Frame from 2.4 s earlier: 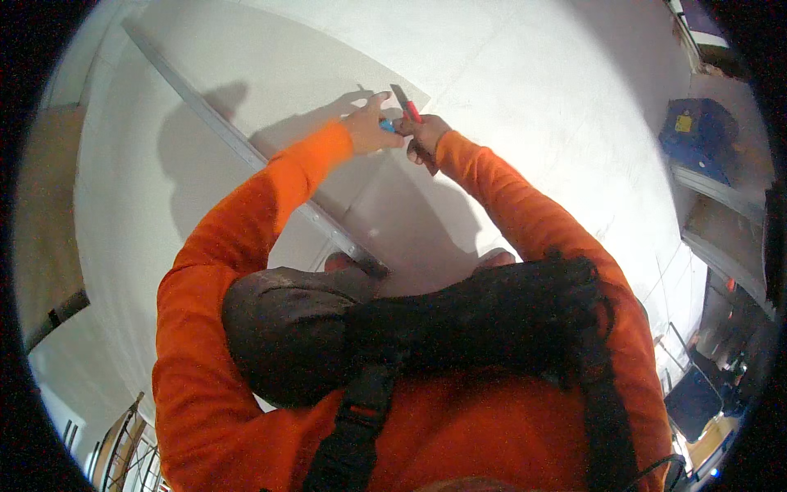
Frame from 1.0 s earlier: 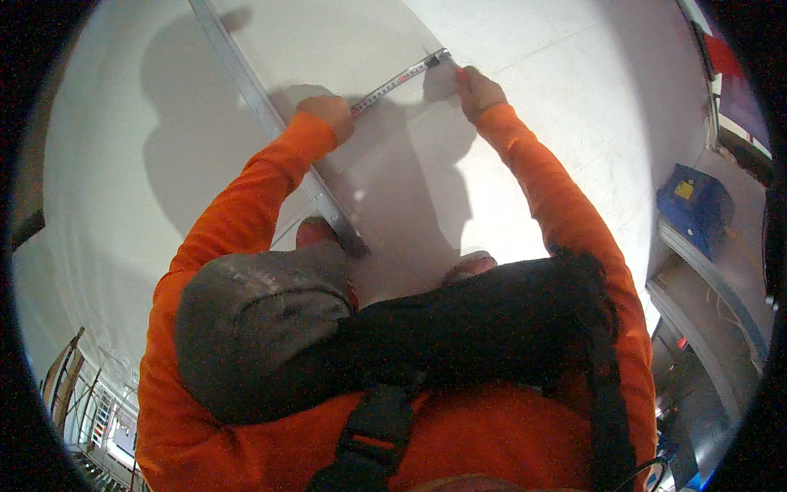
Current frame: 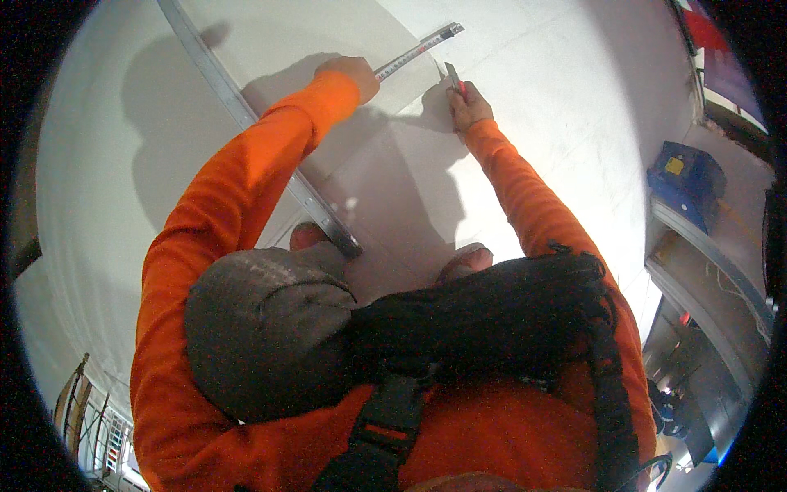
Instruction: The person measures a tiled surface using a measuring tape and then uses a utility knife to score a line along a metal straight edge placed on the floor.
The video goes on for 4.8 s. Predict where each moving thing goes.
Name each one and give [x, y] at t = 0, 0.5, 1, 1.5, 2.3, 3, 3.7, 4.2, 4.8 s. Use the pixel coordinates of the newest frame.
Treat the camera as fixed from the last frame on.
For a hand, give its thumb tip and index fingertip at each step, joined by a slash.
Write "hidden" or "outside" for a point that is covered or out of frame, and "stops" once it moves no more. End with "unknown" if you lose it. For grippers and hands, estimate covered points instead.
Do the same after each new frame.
red utility knife: [457, 84] [450, 82] [452, 88] [451, 85] [451, 87] [433, 74] [443, 80] [439, 77] [442, 85]
right hand: [447, 92]/[452, 95] [442, 90]/[448, 94] [441, 94]/[448, 94] [442, 96]/[448, 94] [441, 95]/[450, 94] [432, 81]/[438, 77] [436, 87]/[443, 87] [432, 84]/[441, 81] [438, 91]/[445, 88]

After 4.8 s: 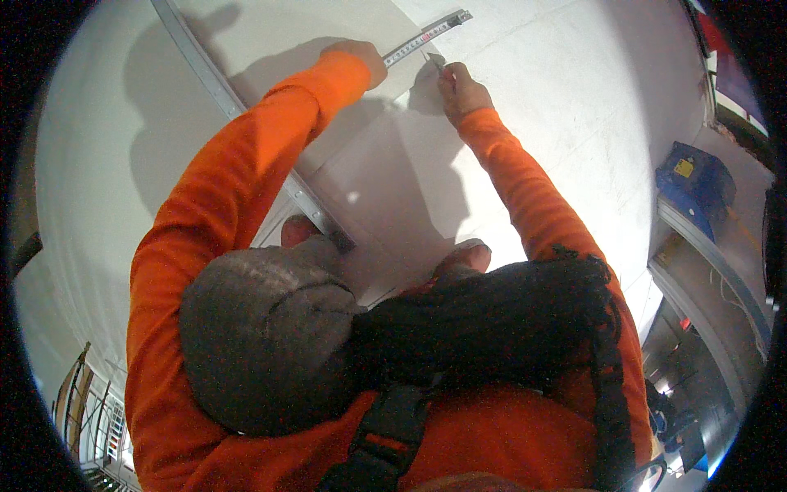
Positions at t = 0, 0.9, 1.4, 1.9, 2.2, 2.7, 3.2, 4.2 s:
blue tape measure: [407, 48] [406, 48] [406, 48] [408, 50] [344, 65] hidden hidden hidden
red utility knife: [444, 71] [429, 55] [428, 53] [462, 71] [534, 141] [543, 167] [427, 184] [468, 149]
long metal straight edge: [226, 98] [226, 98] [226, 98] [226, 98] [226, 98] [200, 79] [261, 27] outside
left hand: [374, 64]/[359, 70] [374, 61]/[359, 69] [372, 67]/[360, 71] [373, 72]/[365, 75] [357, 61]/[336, 72] [280, 125]/[253, 132] [336, 57]/[313, 77] [221, 123]/[203, 114]
right hand: [440, 77]/[448, 74] [435, 71]/[441, 65] [440, 70]/[442, 63] [464, 87]/[470, 83] [542, 155]/[546, 156] [541, 186]/[545, 183] [422, 205]/[441, 166] [476, 161]/[488, 127]

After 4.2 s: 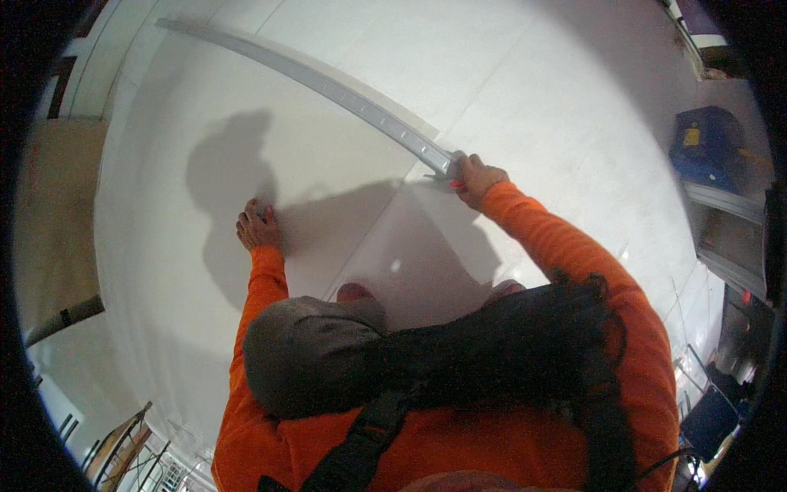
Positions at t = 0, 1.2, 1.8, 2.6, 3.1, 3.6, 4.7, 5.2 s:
red utility knife: [453, 183] [482, 208] [568, 207] [472, 216] [475, 219] [477, 215] stops
long metal straight edge: [334, 92] [309, 72] [313, 74] [342, 90] [341, 91] [336, 91] [330, 90] [327, 91]
left hand: [267, 205]/[253, 200] [294, 71]/[270, 72] [301, 78]/[276, 76] [287, 73]/[262, 75] stops
right hand: [462, 190]/[463, 160] [487, 211]/[483, 174] [567, 214]/[564, 200] [475, 218]/[480, 191] [476, 220]/[481, 196] [480, 216]/[480, 192] stops

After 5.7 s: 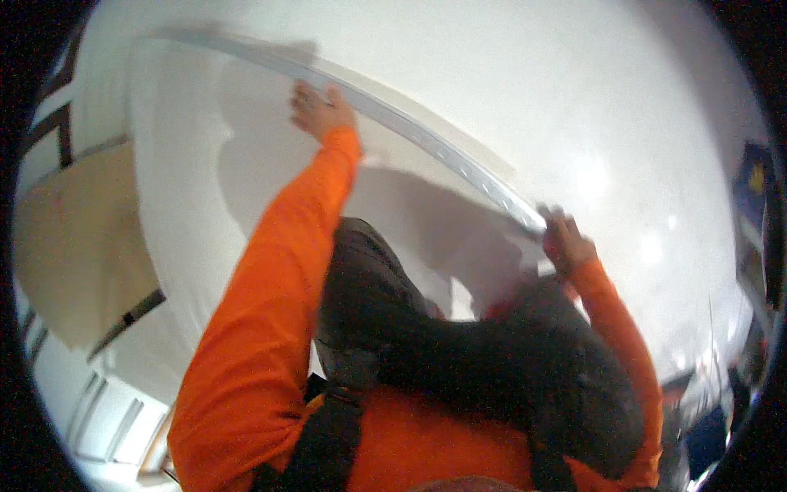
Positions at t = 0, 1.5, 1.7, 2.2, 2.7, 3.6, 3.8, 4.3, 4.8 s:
red utility knife: [547, 244] [563, 239] [529, 154] outside outside outside stops
long metal straight edge: [375, 108] [365, 103] [358, 101] [329, 78] [329, 78] [266, 76] [265, 77] [261, 73] [254, 73]
left hand: [332, 85]/[298, 83] [343, 88]/[307, 86] [350, 91]/[311, 89] [383, 102]/[344, 98] [322, 89]/[292, 96] [209, 43]/[196, 61] stops
right hand: [552, 243]/[549, 210] [562, 240]/[562, 222] [577, 188]/[575, 177] outside outside outside outside stops

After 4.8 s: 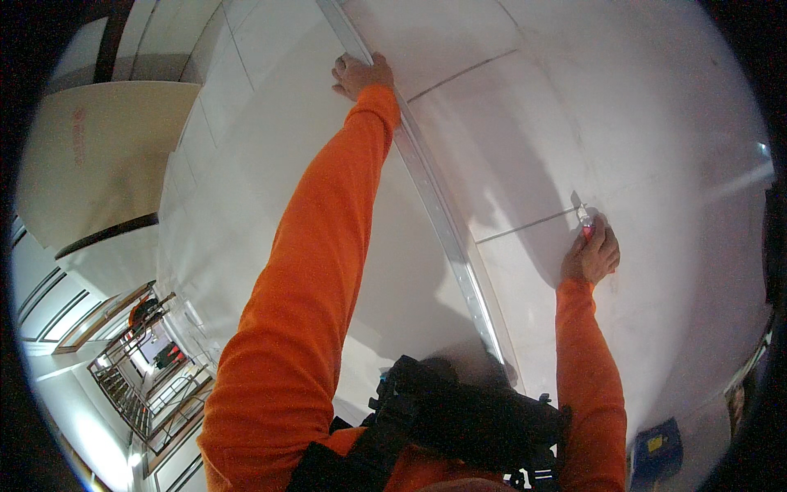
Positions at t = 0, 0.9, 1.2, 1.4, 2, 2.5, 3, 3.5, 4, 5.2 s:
red utility knife: [587, 228] [587, 227] [582, 212] [585, 199] [552, 420] [507, 395] [508, 383] [508, 387] [510, 390] [565, 378]
long metal straight edge: [416, 162] [416, 159] [439, 205] [439, 205] [439, 205] [485, 291] [476, 276] [479, 288] [479, 290] [464, 255]
left hand: [376, 55]/[349, 57] [374, 49]/[342, 49] [426, 128]/[380, 89] [471, 251]/[451, 182] [470, 212]/[468, 146] [436, 164]/[435, 103] [417, 139]/[419, 78] [426, 149]/[424, 93] [424, 153]/[407, 87] [446, 203]/[432, 140]
right hand: [585, 232]/[600, 217] [585, 232]/[600, 216] [579, 219]/[595, 204] [587, 204]/[602, 190] [550, 412]/[557, 409] [504, 396]/[521, 389] [510, 389]/[520, 378] [509, 390]/[519, 379] [505, 392]/[521, 382] [563, 370]/[557, 370]

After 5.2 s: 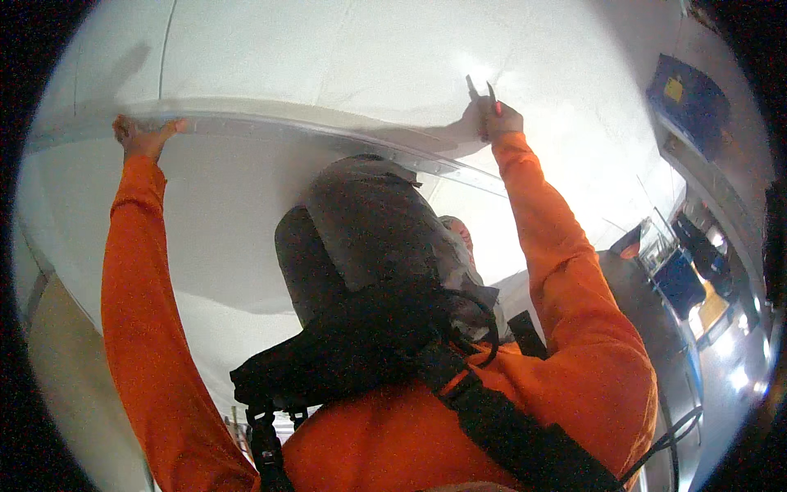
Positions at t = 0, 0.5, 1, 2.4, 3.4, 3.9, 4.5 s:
red utility knife: [497, 106] [521, 112] [518, 109] [477, 67] [79, 104] [54, 108] hidden
long metal straight edge: [240, 127] [227, 107] [227, 107] [136, 117] [133, 107] stops
left hand: [177, 121]/[121, 112] [184, 118]/[115, 114] [110, 120]/[87, 136] [75, 120]/[67, 151] [65, 131]/[55, 139] [69, 128]/[59, 145] [71, 129]/[64, 142]
right hand: [483, 100]/[479, 108] [490, 106]/[485, 109] [510, 108]/[506, 113] [467, 64]/[458, 77] [74, 115]/[82, 107] [55, 117]/[58, 101] [50, 130]/[53, 111]

